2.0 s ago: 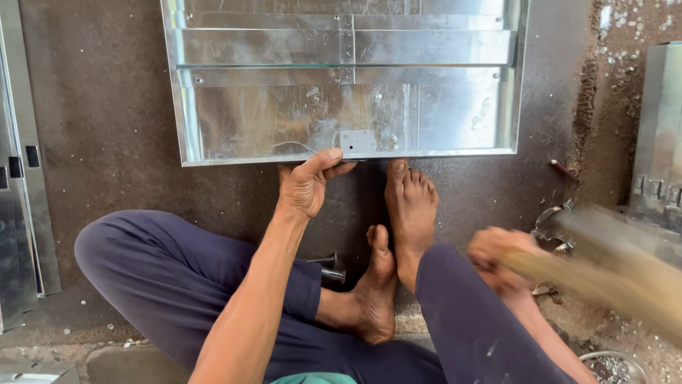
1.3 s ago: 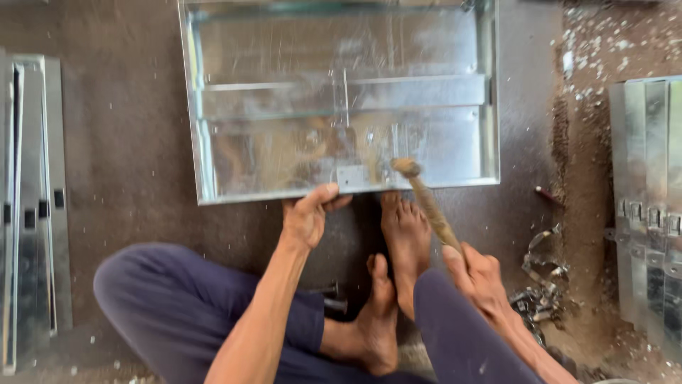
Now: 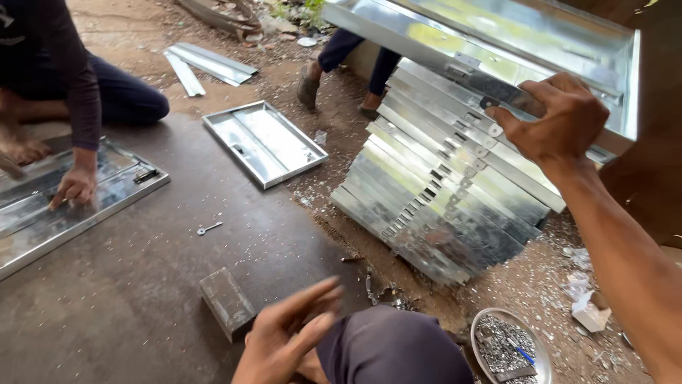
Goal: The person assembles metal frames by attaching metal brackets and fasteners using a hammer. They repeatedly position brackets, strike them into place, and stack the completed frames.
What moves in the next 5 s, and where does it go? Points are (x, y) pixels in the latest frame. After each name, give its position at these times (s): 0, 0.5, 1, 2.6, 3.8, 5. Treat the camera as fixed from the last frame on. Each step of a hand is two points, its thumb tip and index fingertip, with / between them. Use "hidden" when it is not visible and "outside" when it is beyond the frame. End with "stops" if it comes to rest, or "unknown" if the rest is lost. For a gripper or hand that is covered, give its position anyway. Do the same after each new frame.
left hand: (324, 318)/(322, 280) outside/(219, 376) (191, 329)/(188, 331) (211, 383)/(207, 380) (197, 345)/(168, 332) (197, 229)/(191, 231)
right hand: (497, 104)/(524, 91) (332, 312)/(342, 298) (278, 182)/(281, 189) (411, 142)/(415, 138) (312, 254)/(310, 257) (240, 228)/(233, 217)

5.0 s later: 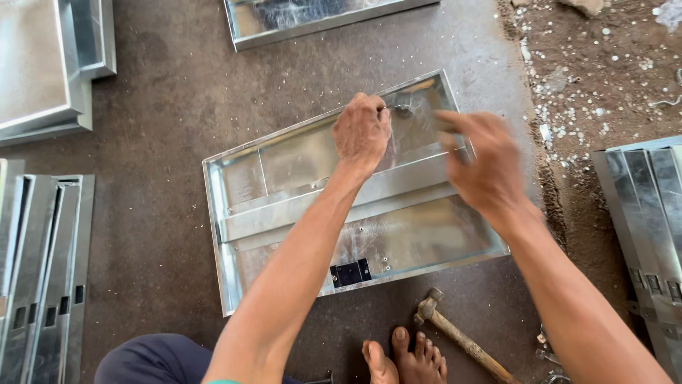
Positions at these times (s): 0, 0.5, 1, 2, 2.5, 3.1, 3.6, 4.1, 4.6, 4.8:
curved metal handle bracket: hidden (310, 345) (311, 264) (336, 328) (380, 327) (346, 325) (349, 333) (326, 339) (362, 332) (379, 334)
handful of small rivets: hidden hidden hidden hidden hidden hidden outside (541, 296) stops
left hand: (389, 111)/(380, 109) (313, 303)/(311, 309) (327, 251)/(322, 240) (348, 323)/(353, 297) (387, 338)/(393, 309) (357, 335)/(359, 312) (361, 339)/(364, 317) (338, 344)/(337, 321) (356, 343)/(355, 332) (373, 343)/(376, 333)
right hand: (444, 146)/(444, 122) (370, 151)/(365, 128) (441, 314)/(437, 298) (592, 368)/(602, 357) outside outside outside (551, 290)/(559, 286) (530, 290)/(531, 284) (533, 289)/(539, 281)

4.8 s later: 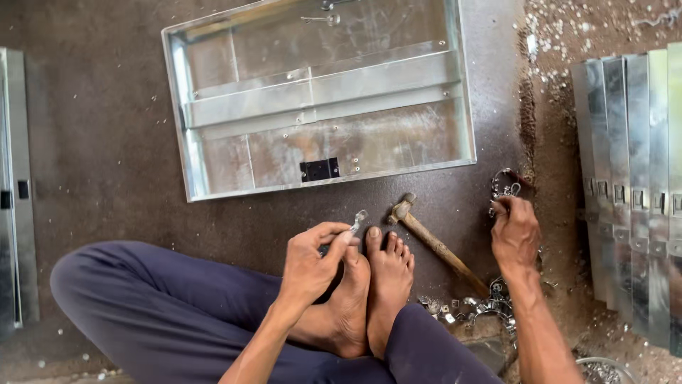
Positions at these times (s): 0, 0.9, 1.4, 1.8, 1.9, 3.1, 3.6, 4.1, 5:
metal tray frame with black lock: (320, 96) (320, 96) (320, 96) (320, 96) (320, 96) outside (332, 87) (317, 120) (319, 34)
curved metal handle bracket: (353, 228) (333, 229) (382, 233) (370, 236) (370, 236) (292, 20) hidden hidden (285, 127)
left hand: (346, 235)/(349, 228) (331, 237)/(331, 228) (370, 244)/(373, 233) (364, 245)/(367, 233) (363, 252)/(365, 239) outside (291, 137)/(299, 114) (293, 210)/(347, 181) (279, 63)/(326, 11)
right hand: (494, 201)/(500, 195) (495, 207)/(501, 200) (423, 224)/(420, 213) (387, 230)/(385, 219) (389, 229)/(386, 217) (326, 1)/outside (398, 103)/(376, 96) (384, 184)/(377, 176) (381, 139)/(381, 125)

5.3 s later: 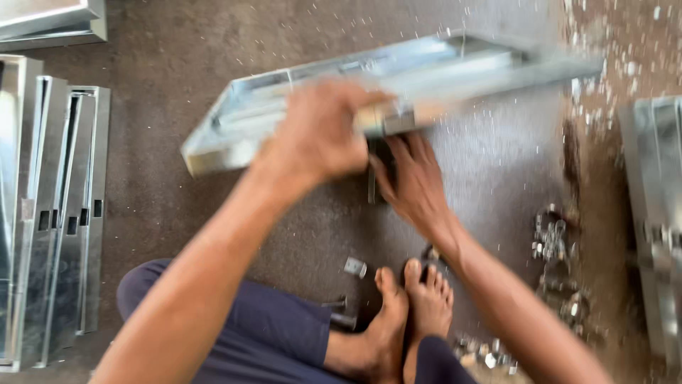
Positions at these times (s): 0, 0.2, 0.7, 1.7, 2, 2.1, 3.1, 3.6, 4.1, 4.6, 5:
metal tray frame with black lock: (384, 96) (373, 107) (367, 100) (367, 100) (375, 114) (364, 63) (374, 142) (362, 152) (350, 121) (353, 128) (351, 130)
wooden-handled hammer: (435, 257) (435, 257) (435, 257) (435, 257) (435, 257) (435, 257) (435, 257) (435, 257) (478, 300) (412, 199) (437, 199)
curved metal handle bracket: hidden hidden hidden (395, 234) (408, 217) (394, 139) hidden hidden hidden hidden hidden
left hand: (344, 132)/(391, 95) (351, 162)/(375, 144) (351, 190)/(351, 173) (386, 204)/(377, 165) (359, 160)/(371, 122) (343, 73)/(348, 21) (358, 203)/(371, 187) (341, 244)/(395, 210) (354, 210)/(401, 179) (347, 217)/(398, 184) (347, 215)/(398, 189)
right hand: (379, 161)/(384, 137) (398, 175)/(395, 160) (428, 216)/(432, 208) (422, 229)/(420, 216) (436, 204)/(435, 194) (422, 142)/(425, 133) (453, 165)/(439, 169) (423, 229)/(411, 218) (502, 316)/(508, 302) (447, 239)/(451, 254) (449, 249)/(449, 257)

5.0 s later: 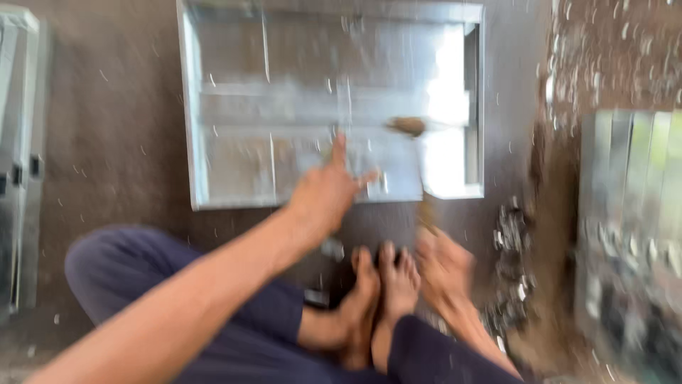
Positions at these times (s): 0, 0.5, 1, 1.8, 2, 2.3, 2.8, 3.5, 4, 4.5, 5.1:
metal tray frame with black lock: (336, 107) (338, 110) (363, 77) (349, 82) (337, 72) (331, 66) (313, 67) (348, 60) (369, 60) (381, 59) (381, 59)
wooden-handled hammer: (421, 187) (463, 275) (456, 293) stops
left hand: (326, 194)/(379, 172) (317, 200)/(377, 172) (357, 59)/outside (353, 40)/outside (346, 32)/outside (331, 31)/outside (316, 23)/outside (314, 36)/(297, 9) (327, 58)/(320, 27) (333, 62)/(323, 43) (329, 74)/(326, 49)
right hand: (421, 234)/(419, 241) (456, 309)/(461, 307) (502, 230)/(504, 225) (500, 227)/(504, 227) (496, 226)/(502, 228) (499, 229)/(503, 231) (543, 219)/(542, 219) (485, 179)/(486, 177) (336, 85)/(331, 84) (339, 91)/(353, 82) (337, 85)/(346, 80)

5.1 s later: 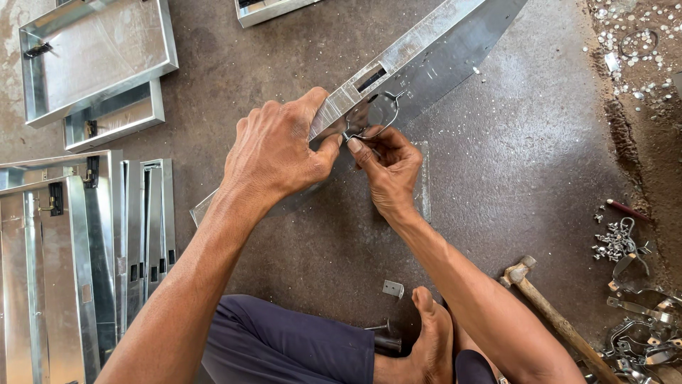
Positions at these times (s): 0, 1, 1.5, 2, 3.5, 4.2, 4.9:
metal tray frame with black lock: (371, 115) (445, 158) (443, 155) (445, 152) (402, 146) stops
wooden-handled hammer: (554, 318) (554, 318) (573, 323) (512, 230) (582, 324) stops
small metal plate with holes: (393, 289) (393, 289) (393, 289) (393, 289) (393, 289) (393, 289) (416, 267)
left hand: (330, 143)/(324, 124) (414, 268)/(445, 217) (410, 243)/(449, 209) (413, 241)/(449, 207) (369, 232)/(385, 206) (384, 286)/(400, 267) (418, 268)/(416, 250)
right hand: (349, 144)/(358, 136) (472, 247)/(463, 230) (572, 350)/(598, 334) (526, 285)/(524, 298) (625, 246)/(632, 236) (626, 206)/(629, 202) (629, 210)/(631, 204)

